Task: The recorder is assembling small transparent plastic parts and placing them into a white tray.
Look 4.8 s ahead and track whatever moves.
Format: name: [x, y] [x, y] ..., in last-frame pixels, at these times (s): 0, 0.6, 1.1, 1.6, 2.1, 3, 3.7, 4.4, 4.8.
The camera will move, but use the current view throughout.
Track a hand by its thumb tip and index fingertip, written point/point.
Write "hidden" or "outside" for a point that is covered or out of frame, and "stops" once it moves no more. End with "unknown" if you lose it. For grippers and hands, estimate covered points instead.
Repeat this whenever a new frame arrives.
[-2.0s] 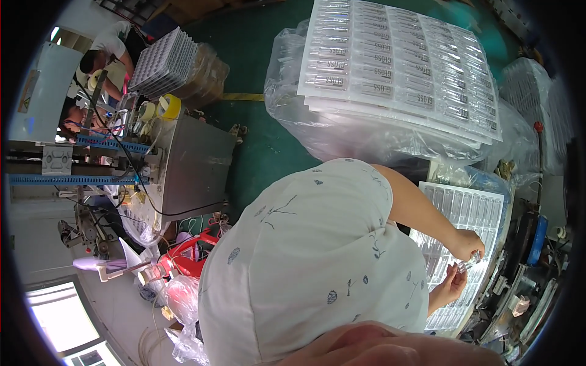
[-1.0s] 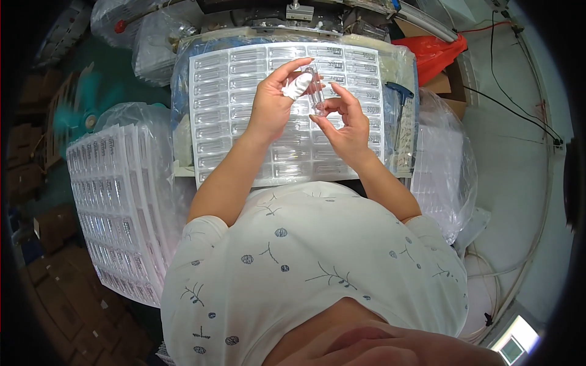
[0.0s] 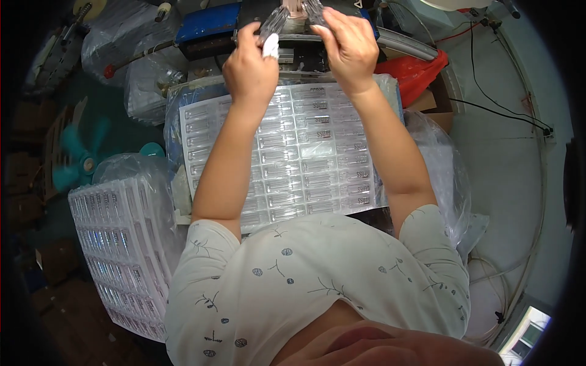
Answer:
white wiping cloth: [271, 46] [303, 155] [300, 161] [290, 146] [293, 150] [297, 148] [304, 30] [264, 134] [276, 143]
clear plastic tube: [274, 22] [318, 147] stops
clear plastic tube: [314, 11] hidden hidden hidden hidden hidden hidden [279, 115] [320, 164]
clear plastic tube: [319, 165] [319, 165] [320, 164] [310, 143] [314, 147] [308, 151] [342, 77] hidden hidden
left hand: [267, 50]/[260, 28] [294, 150]/[308, 142] [290, 158]/[304, 143] [300, 146]/[299, 119] [307, 147]/[305, 120] [310, 146]/[305, 121] [308, 16]/[289, 16] [257, 141]/[263, 121] [299, 167]/[306, 162]
right hand: [318, 31]/[325, 17] [334, 58]/[343, 41] [328, 170]/[327, 159] [315, 166]/[325, 134] [316, 167]/[333, 132] [312, 175]/[331, 140] [346, 92]/[354, 77] [302, 24]/[310, 4] [351, 109]/[354, 101]

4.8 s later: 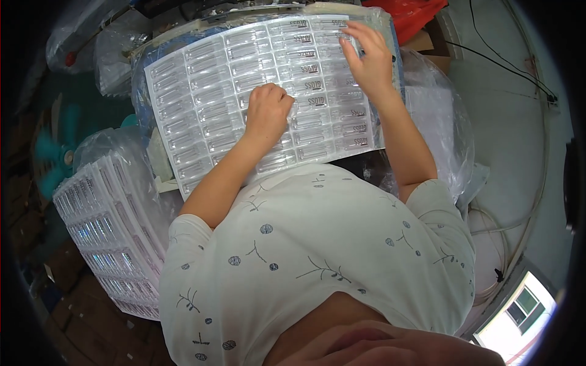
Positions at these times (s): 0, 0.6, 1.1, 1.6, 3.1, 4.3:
white wiping cloth: [255, 84] [277, 98] [276, 91] [290, 95] [283, 42] hidden
clear plastic tube: [310, 120] [314, 94] [292, 83] [297, 86] [310, 60] hidden
left hand: [285, 109]/[292, 103] [276, 101]/[283, 77] [289, 89]/[280, 57] [298, 88]/[290, 59] [290, 47]/[289, 53] [285, 125]/[296, 117]
right hand: [341, 40]/[344, 31] [318, 114]/[318, 99] [301, 110]/[311, 69] [299, 115]/[309, 76] [324, 70]/[327, 53] [332, 69]/[333, 60]

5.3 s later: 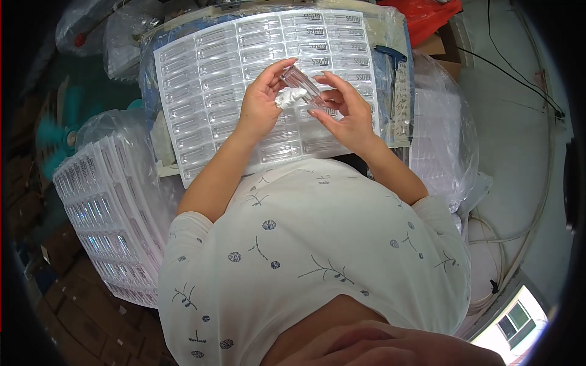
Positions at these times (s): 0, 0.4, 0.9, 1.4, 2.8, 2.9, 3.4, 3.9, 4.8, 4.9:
white wiping cloth: [290, 97] [293, 100] outside outside [285, 113] [291, 110] [297, 84] [302, 88] [293, 72] [289, 48]
clear plastic tube: [304, 86] [305, 85] [338, 38] hidden hidden hidden hidden hidden hidden hidden
clear plastic tube: [320, 146] [320, 146] [320, 146] [320, 146] [331, 139] [339, 112] [316, 82] [318, 82] [314, 89] [328, 81]
left hand: [303, 97]/[294, 60] [308, 99]/[299, 57] outside outside [286, 119]/[298, 105] [295, 111]/[300, 84] [310, 79]/[303, 57] [316, 83]/[310, 55] [303, 65]/[308, 60] [293, 39]/[296, 38]
right hand: [311, 114]/[322, 74] [313, 110]/[325, 81] [340, 58]/[350, 39] outside [339, 144]/[342, 133] [339, 132]/[345, 119] [319, 110]/[339, 76] [318, 111]/[343, 76] [318, 109]/[321, 89] [331, 91]/[335, 74]

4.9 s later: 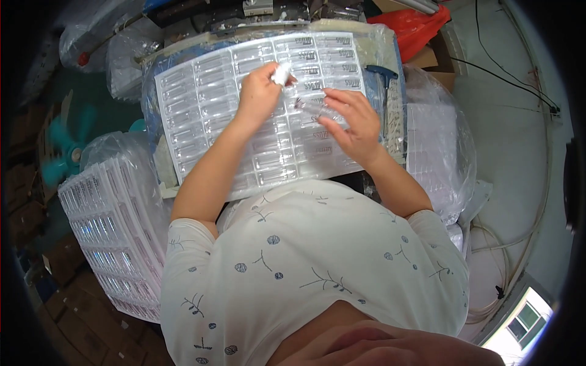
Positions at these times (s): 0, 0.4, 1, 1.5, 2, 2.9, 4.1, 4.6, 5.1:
white wiping cloth: [281, 74] [278, 101] [273, 141] [263, 127] [252, 114] [259, 77] [217, 22] [237, 57] [221, 62]
clear plastic tube: hidden hidden [297, 122] [318, 167] stops
clear plastic tube: [315, 109] outside hidden hidden hidden hidden outside [251, 47] [249, 48]
clear plastic tube: [253, 48] [253, 48] [253, 48] [253, 48] [254, 48] [275, 67] hidden hidden hidden
left hand: [285, 65]/[288, 64] outside [262, 138]/[275, 121] [288, 169]/[302, 162] [251, 113]/[251, 93] [269, 72]/[259, 42] [215, 25]/[203, 4] [228, 60]/[241, 47] [213, 70]/[222, 47]
right hand: [322, 115]/[325, 99] outside outside [312, 43]/[314, 33] [264, 52]/[267, 43] [283, 96]/[301, 55] outside [301, 19]/[311, 12] [266, 63]/[263, 54]

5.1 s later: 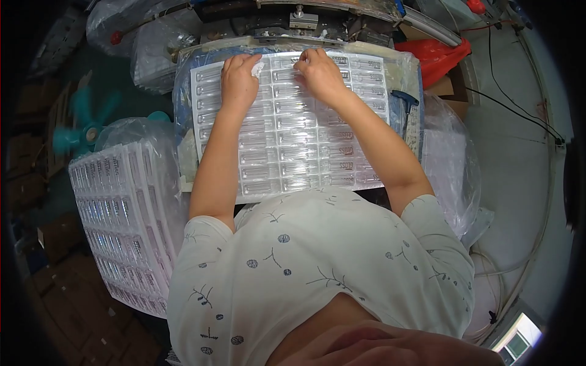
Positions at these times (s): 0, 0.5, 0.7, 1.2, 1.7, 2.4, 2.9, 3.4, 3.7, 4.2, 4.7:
white wiping cloth: [257, 69] [283, 76] [285, 77] [299, 81] [277, 81] [254, 82] [265, 84] [278, 87] [284, 86] [298, 87] outside
clear plastic tube: hidden hidden hidden hidden hidden [276, 72] [288, 75] hidden hidden hidden [292, 75]
clear plastic tube: [287, 76] [303, 73] [307, 76] [307, 79] [361, 19] hidden hidden hidden hidden hidden hidden
clear plastic tube: [290, 91] [290, 91] [290, 91] [290, 91] [290, 91] [290, 91] [291, 92] [301, 85] [308, 87] [311, 90] [369, 16]
left hand: [248, 75]/[260, 54] [293, 72]/[288, 48] [297, 73]/[293, 48] [308, 75]/[300, 52] outside [244, 85]/[255, 69] [260, 85]/[273, 71] [287, 81]/[286, 63] [297, 81]/[293, 59] [306, 83]/[304, 66] outside
right hand: [300, 76]/[299, 67] [307, 97]/[323, 64] [311, 101]/[331, 65] [309, 105]/[329, 73] [362, 32]/[374, 19] outside [304, 96]/[304, 88] [300, 103]/[309, 82] [308, 109]/[324, 76] [311, 111]/[327, 85] [366, 26]/[378, 15]

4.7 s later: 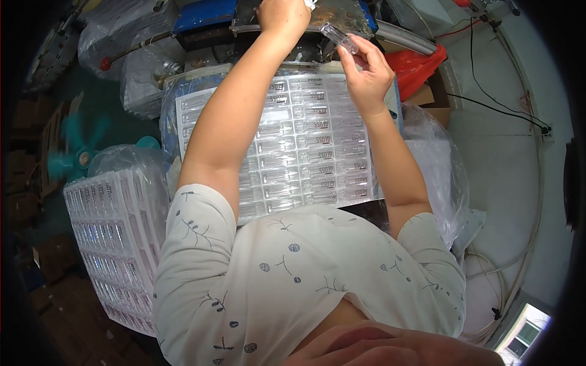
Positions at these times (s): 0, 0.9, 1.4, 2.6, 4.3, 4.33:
white wiping cloth: [310, 4] [259, 119] [256, 123] [287, 133] [253, 137] [251, 136]
clear plastic tube: [340, 38] hidden hidden hidden [273, 133] [272, 133]
left hand: outside [245, 119]/[260, 108] [247, 128]/[255, 111] [292, 126]/[281, 101] [245, 139]/[258, 124] [243, 139]/[255, 124]
right hand: [338, 49]/[350, 36] [318, 93]/[325, 76] [301, 133]/[301, 120] [296, 145]/[300, 126] [288, 149]/[286, 139] [288, 148]/[287, 138]

